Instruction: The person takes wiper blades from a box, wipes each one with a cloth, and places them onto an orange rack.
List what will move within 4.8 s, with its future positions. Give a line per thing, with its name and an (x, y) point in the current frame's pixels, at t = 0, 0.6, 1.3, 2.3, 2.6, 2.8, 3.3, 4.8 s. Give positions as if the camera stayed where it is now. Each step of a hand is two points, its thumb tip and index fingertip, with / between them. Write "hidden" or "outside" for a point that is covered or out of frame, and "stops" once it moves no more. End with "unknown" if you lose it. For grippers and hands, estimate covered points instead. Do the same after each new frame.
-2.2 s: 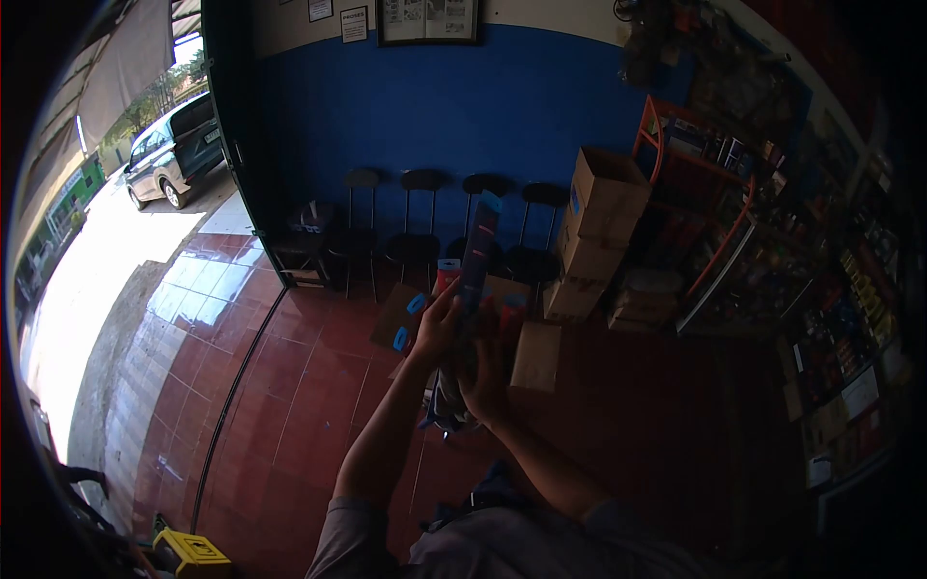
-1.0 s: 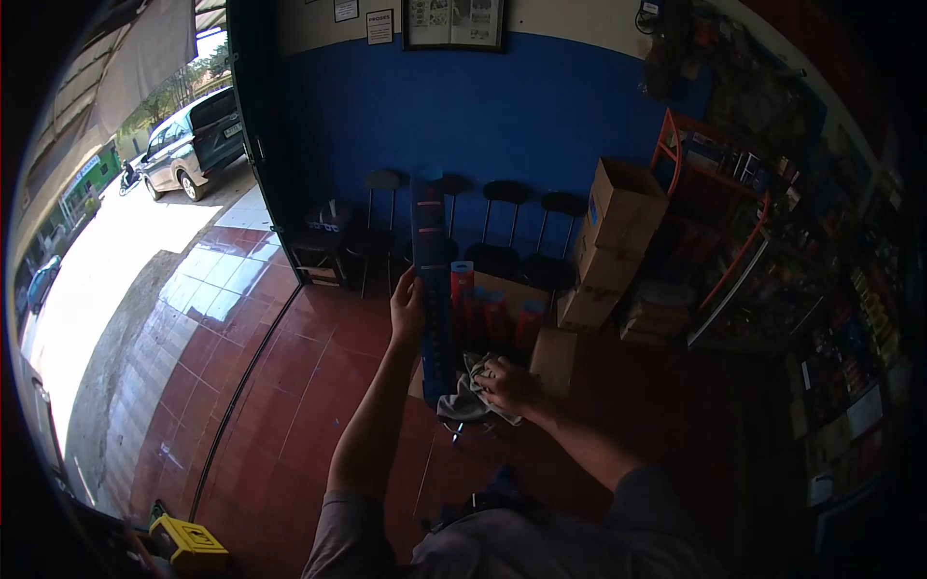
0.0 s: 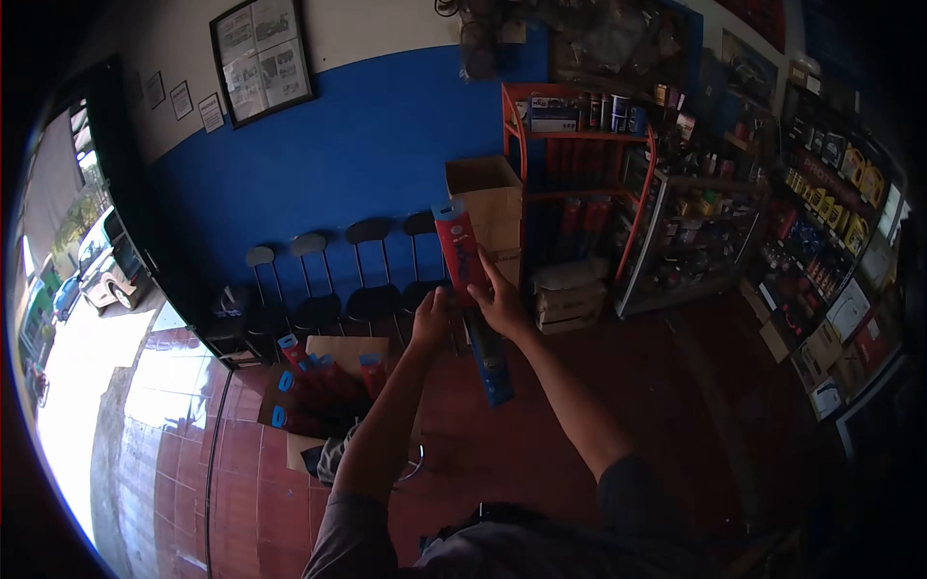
packaged wiper blade, red and blue: (474, 301) (559, 258) (583, 204) (560, 231) stops
left hand: (443, 292)/(448, 285) (564, 242)/(553, 215) (589, 188)/(579, 168) (571, 236)/(566, 223) (570, 236)/(566, 221) (569, 237)/(565, 221) (560, 232)/(556, 216) (599, 237)/(584, 218)
right hand: (469, 288)/(483, 244) (576, 241)/(584, 207) (598, 191)/(602, 164) (575, 243)/(584, 220) (570, 242)/(581, 220) (568, 242)/(580, 220) (559, 236)/(571, 214) (611, 238)/(621, 223)

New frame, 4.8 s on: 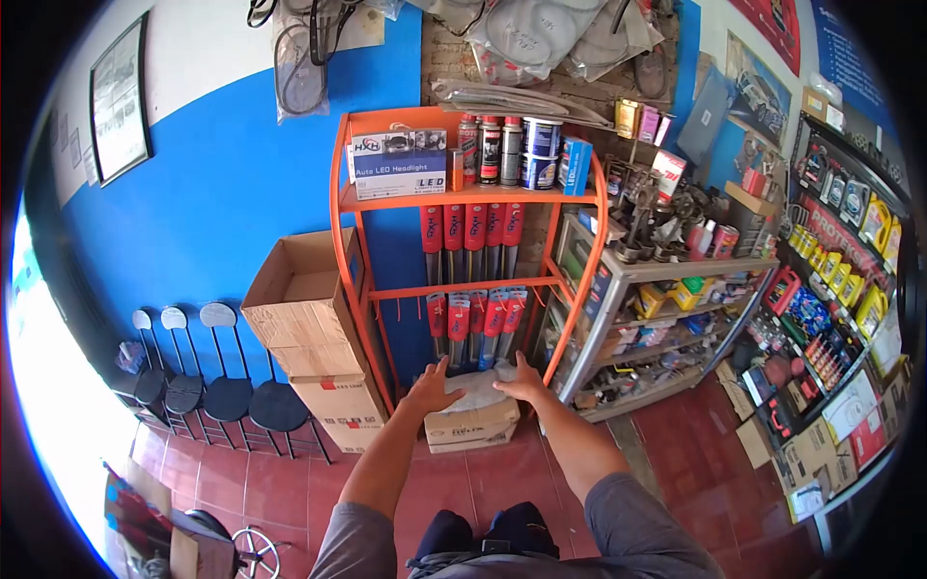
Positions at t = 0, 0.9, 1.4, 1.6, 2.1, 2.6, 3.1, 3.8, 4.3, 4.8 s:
packaged wiper blade, red and blue: hidden (128, 532) (128, 532) (128, 532) (128, 532) (125, 527) hidden (82, 463) (89, 492) hidden
left hand: (463, 392)/(445, 353) outside unknown
right hand: (494, 388)/(524, 354) outside/(511, 546) outside unknown

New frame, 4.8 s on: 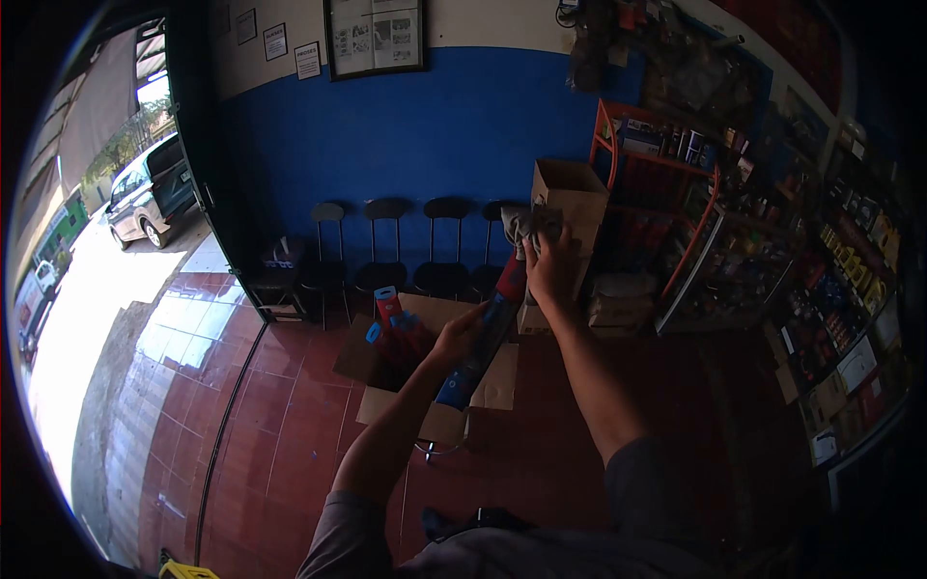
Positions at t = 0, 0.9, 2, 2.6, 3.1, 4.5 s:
packaged wiper blade, red and blue: (487, 321) (475, 280) (388, 288) (519, 288) (643, 274) (645, 223)
grey cloth: (527, 227) (488, 321) (456, 407) (468, 404) (468, 404) hidden
left hand: (481, 322)/(485, 302) (474, 283)/(475, 274) (378, 281)/(377, 274) (528, 288)/(517, 302) (647, 276)/(639, 235) (647, 226)/(645, 205)
right hand: (524, 245)/(535, 223) (491, 331)/(506, 305) (453, 420)/(443, 395) (539, 298)/(554, 263) (655, 283)/(667, 245) (646, 234)/(655, 211)

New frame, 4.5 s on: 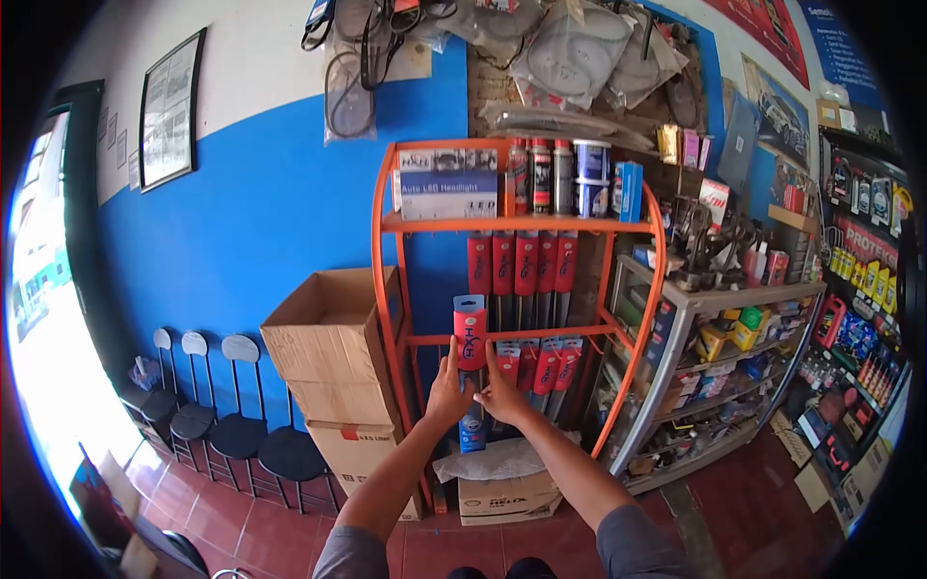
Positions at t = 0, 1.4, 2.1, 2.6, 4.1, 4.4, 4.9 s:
packaged wiper blade, red and blue: (471, 373) (482, 401) (484, 397) stops
left hand: (468, 383)/(449, 337) (480, 409)/(468, 380) (479, 406)/(468, 378) (478, 404)/(466, 371) (456, 438)/(432, 390) (369, 513)/(345, 445) unknown
right hand: (475, 398)/(495, 342) (480, 416)/(500, 383) (483, 411)/(502, 381) (472, 410)/(499, 373) (509, 432)/(548, 364) (417, 520)/(461, 438) outside/(195, 556)

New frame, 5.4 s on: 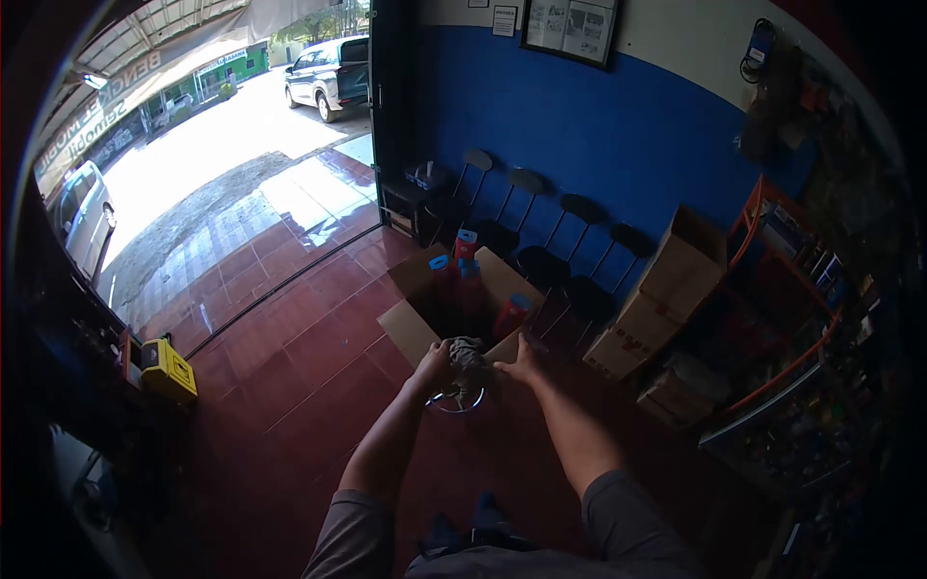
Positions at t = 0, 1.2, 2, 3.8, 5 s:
packaged wiper blade, red and blue: (508, 320) (488, 250) (504, 274) (494, 340) (487, 337)
grey cloth: (465, 368) (465, 368) (462, 270) (438, 302) (514, 262)
left hand: (461, 368)/(451, 341) (460, 254)/(466, 246) (478, 251)/(490, 241) (481, 288)/(489, 285) (472, 324)/(478, 313)
right hand: (493, 368)/(524, 332) (487, 213)/(495, 221) (448, 260)/(470, 246) (451, 280)/(468, 278) (548, 258)/(547, 235)

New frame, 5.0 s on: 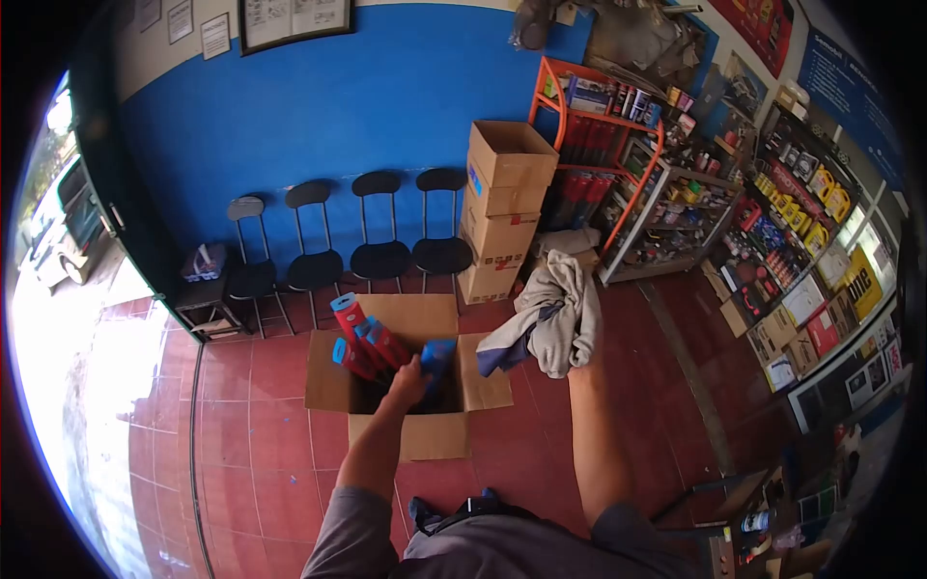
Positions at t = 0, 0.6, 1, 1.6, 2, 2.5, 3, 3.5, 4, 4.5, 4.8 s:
packaged wiper blade, red and blue: (433, 369) (396, 316) (396, 336) (388, 308) (356, 285) (322, 283) (357, 313) (544, 273) (629, 248) (622, 198) (613, 180)
grey cloth: (550, 316) (441, 401) (445, 374) (396, 327) (415, 455) (463, 336) (457, 417) (494, 405) hidden hidden hidden
left hand: (430, 376)/(422, 362) (385, 285)/(384, 298) (392, 331)/(389, 309) (366, 286)/(377, 269) (333, 282)/(335, 264) (307, 281)/(311, 270) (351, 304)/(359, 306) (543, 272)/(534, 273) (624, 248)/(613, 245) (620, 202)/(613, 178) (612, 184)/(603, 165)
right hand: (590, 289)/(562, 265) (414, 360)/(412, 347) (442, 306)/(447, 302) (389, 321)/(396, 290) (404, 432)/(393, 407) (448, 295)/(456, 281) (449, 405)/(448, 385) (570, 292)/(588, 248) (637, 260)/(656, 223) (624, 208)/(635, 181) (615, 191)/(622, 166)

